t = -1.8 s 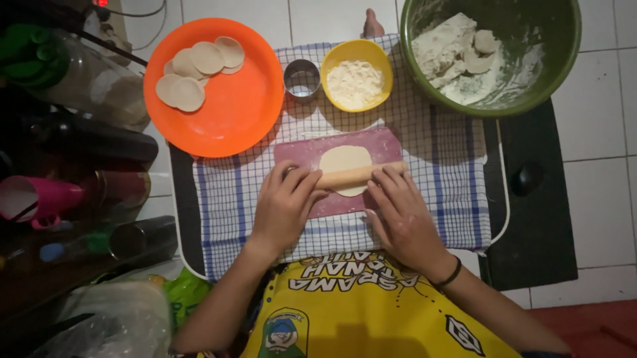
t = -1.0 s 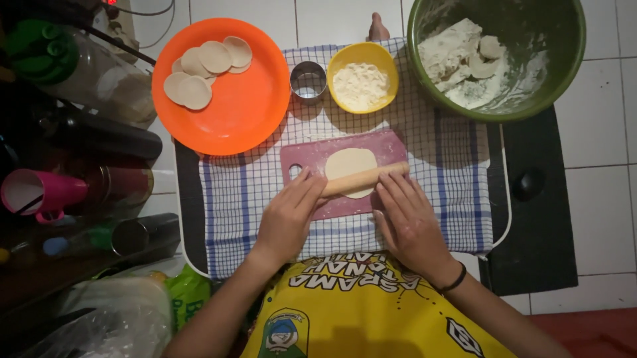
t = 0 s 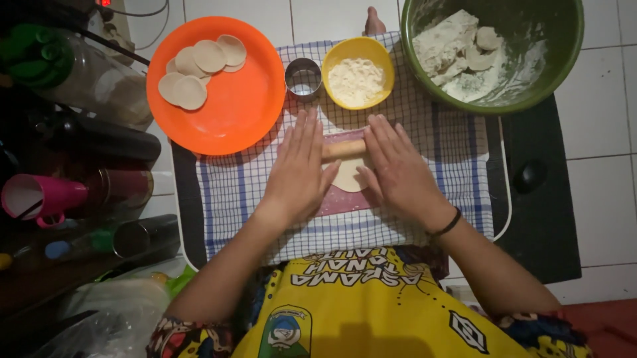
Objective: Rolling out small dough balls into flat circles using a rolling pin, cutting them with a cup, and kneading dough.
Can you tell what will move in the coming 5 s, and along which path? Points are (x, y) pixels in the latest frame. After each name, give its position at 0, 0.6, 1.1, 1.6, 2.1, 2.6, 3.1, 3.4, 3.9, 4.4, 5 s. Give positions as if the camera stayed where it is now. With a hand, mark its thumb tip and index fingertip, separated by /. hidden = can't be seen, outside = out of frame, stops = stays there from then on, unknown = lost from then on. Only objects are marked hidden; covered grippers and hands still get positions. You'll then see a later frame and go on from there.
wooden rolling pin: (348, 148) (347, 148) (350, 162) (350, 169) (347, 159) (346, 147) (347, 164) (348, 170) (345, 166) (354, 188) (356, 191)
left hand: (339, 162)/(319, 123) (337, 161)/(320, 125) (346, 194)/(328, 150) (346, 216)/(327, 172) (347, 190)/(327, 143) (345, 161)/(323, 116) (344, 193)/(331, 148) (347, 205)/(328, 159) (345, 182)/(324, 138) (342, 221)/(336, 181) (344, 235)/(337, 192)
right hand: (357, 169)/(363, 130) (351, 167)/(361, 125) (353, 198)/(366, 150) (351, 220)/(364, 170) (348, 201)/(359, 149) (344, 173)/(358, 124) (347, 201)/(358, 153) (351, 207)/(357, 162) (349, 182)/(356, 137) (357, 230)/(368, 176) (358, 246)/(371, 187)

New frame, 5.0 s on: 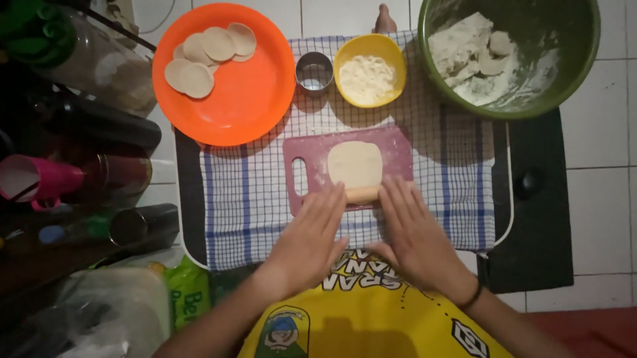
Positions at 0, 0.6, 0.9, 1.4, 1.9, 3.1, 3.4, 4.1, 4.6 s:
wooden rolling pin: (363, 193) (359, 178) (364, 197) (360, 182) (360, 179) (358, 185) (351, 194) (427, 146) (423, 148)
left hand: (349, 237)/(344, 193) (357, 202)/(338, 158) (355, 243)/(344, 197) (358, 201)/(340, 161) (357, 192)/(341, 151) (353, 211)/(341, 167) (353, 154)/(353, 140) (363, 158)/(356, 140) (366, 165)/(355, 142)
right hand: (363, 247)/(378, 189) (354, 211)/(372, 152) (361, 260)/(378, 197) (358, 216)/(373, 160) (353, 202)/(372, 150) (361, 215)/(376, 168) (370, 201)/(365, 178) (424, 172)/(430, 155) (422, 171)/(426, 155)

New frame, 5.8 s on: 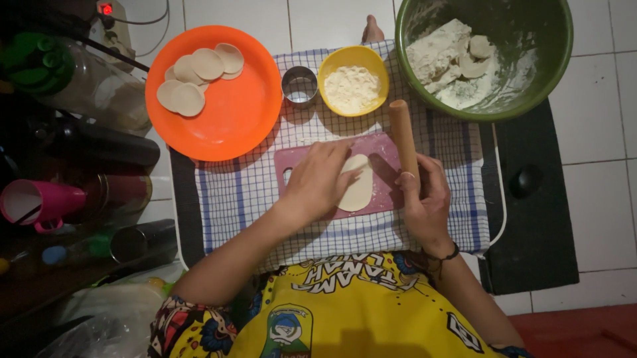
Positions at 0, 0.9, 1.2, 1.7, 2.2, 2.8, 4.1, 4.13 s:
wooden rolling pin: (406, 150) (403, 150) (404, 151) (403, 150) (404, 151) (354, 188) stops
flattened dough sheet: (354, 182) (357, 189) (369, 186) (382, 197) (346, 176) stops
left hand: (355, 176)/(353, 144) (359, 183)/(353, 174) (366, 202)/(359, 196) (371, 193)/(370, 186) (329, 178)/(319, 179) (303, 180)/(296, 179) (335, 193)/(334, 182) (335, 193)/(334, 182)
right hand: (408, 173)/(411, 153) (405, 172)/(408, 154) (405, 173)/(409, 154) (403, 173)/(409, 153) (406, 174)/(408, 157) (370, 196)/(367, 183) (361, 214)/(366, 183) (362, 214)/(366, 183)

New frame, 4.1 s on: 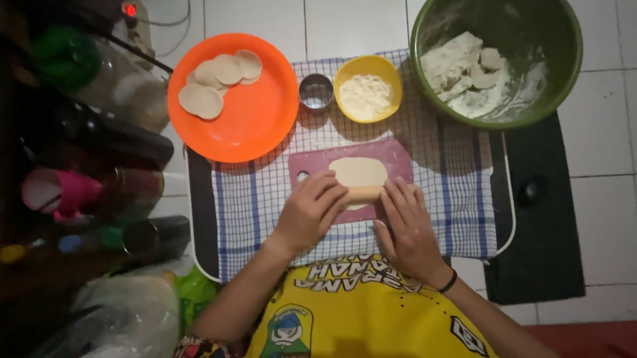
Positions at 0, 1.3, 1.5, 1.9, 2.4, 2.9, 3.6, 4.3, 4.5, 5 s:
wooden rolling pin: (366, 193) (363, 184) (364, 190) (362, 181) (362, 166) (362, 194) (361, 192) (365, 195) (363, 173) (367, 200)
left hand: (348, 199)/(346, 187) (361, 216)/(342, 170) (358, 232)/(344, 188) (362, 214)/(343, 166) (356, 178)/(339, 140) (352, 236)/(340, 193) (347, 230)/(339, 190) (358, 242)/(346, 195) (357, 193)/(341, 147) (355, 260)/(345, 207)
right hand: (373, 219)/(378, 189) (362, 220)/(379, 168) (367, 238)/(381, 185) (364, 216)/(380, 164) (365, 178)/(383, 132) (368, 247)/(384, 191) (363, 239)/(381, 184) (367, 245)/(386, 188) (364, 188)/(382, 136) (373, 262)/(385, 200)

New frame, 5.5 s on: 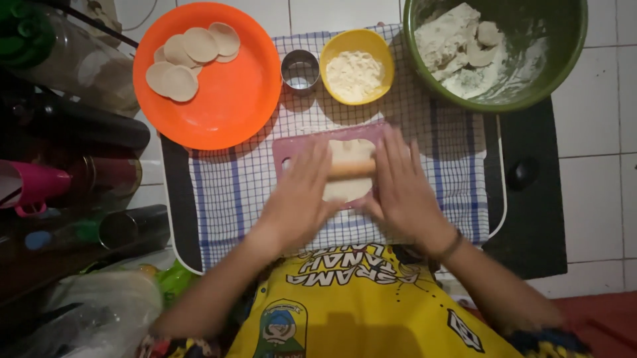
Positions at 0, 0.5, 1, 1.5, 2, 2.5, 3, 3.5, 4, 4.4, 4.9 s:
wooden rolling pin: (353, 168) (355, 155) (357, 178) (357, 182) (356, 166) (350, 155) (354, 174) (355, 179) (351, 155) (354, 181) (359, 180)
left hand: (348, 200)/(329, 149) (350, 167)/(333, 120) (344, 214)/(334, 169) (348, 227)/(336, 184) (347, 186)/(333, 137) (343, 161)/(325, 124) (347, 203)/(333, 160) (352, 222)/(333, 170) (354, 163)/(327, 115) (324, 173)/(320, 138) (326, 99)/(309, 76)
right hand: (352, 198)/(376, 140) (361, 170)/(382, 116) (361, 221)/(379, 165) (362, 239)/(379, 178) (358, 190)/(380, 136) (352, 168)/(375, 117) (354, 212)/(374, 156) (352, 222)/(378, 165) (353, 171)/(377, 115) (379, 192)/(379, 159) (383, 189)/(378, 170)

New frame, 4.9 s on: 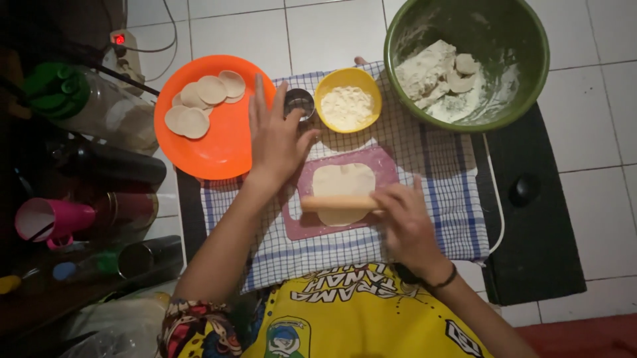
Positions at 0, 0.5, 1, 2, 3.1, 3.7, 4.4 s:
wooden rolling pin: (352, 203) (413, 157) (414, 141) stops
small metal cup: (299, 104) (296, 112) (343, 193) (348, 198) (338, 197) stops
left hand: (319, 133)/(303, 114) (316, 130)/(299, 126) (346, 220)/(350, 172) (343, 225)/(351, 164) (333, 214)/(340, 180) stops
right hand: (376, 211)/(369, 193) (428, 179)/(432, 164) (422, 173)/(430, 171) (383, 202)/(386, 171) (335, 218)/(341, 179) (339, 217)/(324, 179) (353, 209)/(338, 187)

